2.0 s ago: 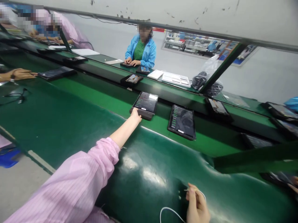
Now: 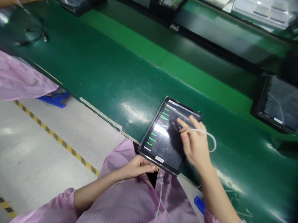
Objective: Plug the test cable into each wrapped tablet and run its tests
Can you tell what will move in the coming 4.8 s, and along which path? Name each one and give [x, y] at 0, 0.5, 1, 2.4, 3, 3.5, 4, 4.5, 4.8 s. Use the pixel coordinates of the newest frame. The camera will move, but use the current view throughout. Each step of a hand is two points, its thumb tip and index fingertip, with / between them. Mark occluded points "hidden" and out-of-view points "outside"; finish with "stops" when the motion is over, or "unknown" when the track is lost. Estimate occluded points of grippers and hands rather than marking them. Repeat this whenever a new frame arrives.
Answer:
white earphone test cable with gold plug: [213, 140] [223, 150] [211, 178] [211, 178] [211, 178] [213, 178] [191, 173] [203, 164] [204, 162]
left hand: [158, 169]/[160, 170] [150, 168]/[146, 128] [150, 161]/[148, 136] [149, 146]/[152, 133] [150, 151]/[152, 132] [151, 144]/[155, 125] [154, 134]/[161, 118] [160, 165]/[152, 128] [155, 167]/[151, 132]
right hand: [182, 130]/[179, 132] [209, 143]/[201, 145] [196, 173]/[191, 175] [194, 171]/[190, 174] [194, 171]/[189, 174] [195, 171]/[191, 174] [218, 170]/[206, 171] [216, 114]/[214, 117] [214, 103]/[211, 110]

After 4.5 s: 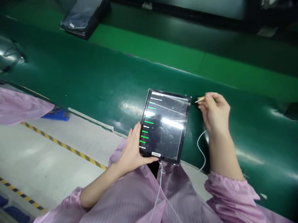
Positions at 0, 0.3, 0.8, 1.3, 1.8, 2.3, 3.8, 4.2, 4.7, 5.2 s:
white earphone test cable with gold plug: [200, 147] [201, 145] [201, 143] [200, 142] [193, 142] [198, 131] [197, 128] [194, 138] stops
left hand: [157, 156]/[140, 122] [155, 158]/[139, 127] [154, 158]/[139, 126] [155, 159]/[137, 129] [158, 159]/[138, 128] [158, 157]/[143, 125] [162, 160]/[145, 125] [153, 139]/[145, 122] [153, 141]/[144, 122] [141, 137]/[138, 118]
right hand: [206, 92]/[206, 96] [202, 80]/[201, 89] [198, 80]/[198, 89] [188, 86]/[193, 92] [194, 87]/[195, 92] [190, 151]/[183, 142] [192, 138]/[185, 132] [156, 181]/[152, 180] [174, 180]/[163, 174] [181, 190]/[169, 187]

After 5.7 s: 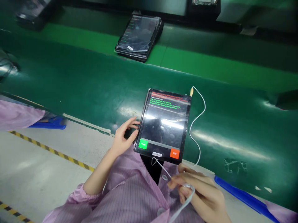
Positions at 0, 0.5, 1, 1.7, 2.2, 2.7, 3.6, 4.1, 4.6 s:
black tablet in plastic film on a foam tray: [163, 125] [160, 123] [160, 123] [158, 125] [163, 128] [166, 132] [148, 107] [140, 51] [144, 61]
white earphone test cable with gold plug: [191, 133] [187, 132] [186, 131] [191, 137] [193, 136] [194, 136] [187, 141] [173, 97] [201, 109]
left hand: [137, 130]/[137, 117] [142, 136]/[142, 117] [143, 142]/[143, 117] [144, 144]/[142, 117] [154, 157]/[141, 126] [152, 155]/[141, 128] [140, 134]/[128, 111] [129, 88]/[128, 70] [140, 91]/[127, 67]
right hand: [182, 185]/[169, 184] [169, 182]/[158, 177] [199, 156]/[188, 141] [186, 91]/[187, 99] [187, 90]/[187, 98] [192, 90]/[187, 99] [172, 96]/[168, 107] [253, 48]/[253, 54] [250, 72]/[251, 68]

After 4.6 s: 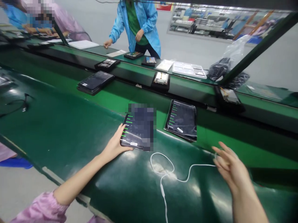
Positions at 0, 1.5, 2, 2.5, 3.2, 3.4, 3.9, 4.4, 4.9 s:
black tablet in plastic film on a foam tray: [138, 129] [162, 123] stops
black tablet in plastic film on a foam tray: [183, 120] [184, 155] [147, 186] [144, 207] [147, 178] [144, 180] [144, 181] [143, 188] [142, 189]
white earphone test cable with gold plug: [189, 175] [191, 192] hidden hidden outside outside outside outside outside
left hand: [132, 147]/[125, 124] [166, 141]/[163, 137] [127, 177]/[134, 160] [125, 186]/[130, 182] [133, 161]/[134, 153] [132, 174]/[134, 159] [132, 175]/[135, 157] [127, 188]/[134, 169] [136, 204]/[134, 169]
right hand: [219, 150]/[220, 143] [226, 172]/[208, 165] unknown

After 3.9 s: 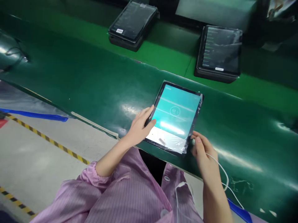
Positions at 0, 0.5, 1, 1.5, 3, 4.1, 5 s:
black tablet in plastic film on a foam tray: [173, 118] [174, 125] [174, 124] [174, 124] [175, 129] [168, 129] [165, 130]
white earphone test cable with gold plug: [227, 180] [232, 186] [231, 188] [231, 188] [256, 117] [231, 97] [235, 99]
left hand: [154, 119]/[155, 106] [150, 128]/[155, 115] [160, 139]/[155, 115] [154, 145]/[153, 117] [164, 142]/[156, 116] [158, 158]/[149, 126] [157, 159]/[142, 127]
right hand: [195, 136]/[189, 133] [202, 143]/[194, 140] [201, 144]/[194, 140] [200, 143]/[193, 140] [217, 103]/[219, 102] [201, 86]/[201, 90] [204, 88]/[201, 94]

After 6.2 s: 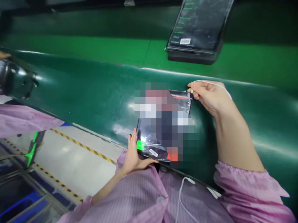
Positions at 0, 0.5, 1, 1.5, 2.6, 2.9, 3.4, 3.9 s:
white earphone test cable with gold plug: [223, 88] [223, 86] [223, 97] [199, 145] [196, 148] [184, 160] [185, 153] [188, 150]
right hand: [184, 84]/[188, 88] [182, 82]/[191, 89] [187, 92]/[188, 95] [172, 212]/[169, 213] [177, 190]/[176, 182] [161, 198]/[166, 211] [170, 195]/[165, 198] [169, 195]/[164, 196]

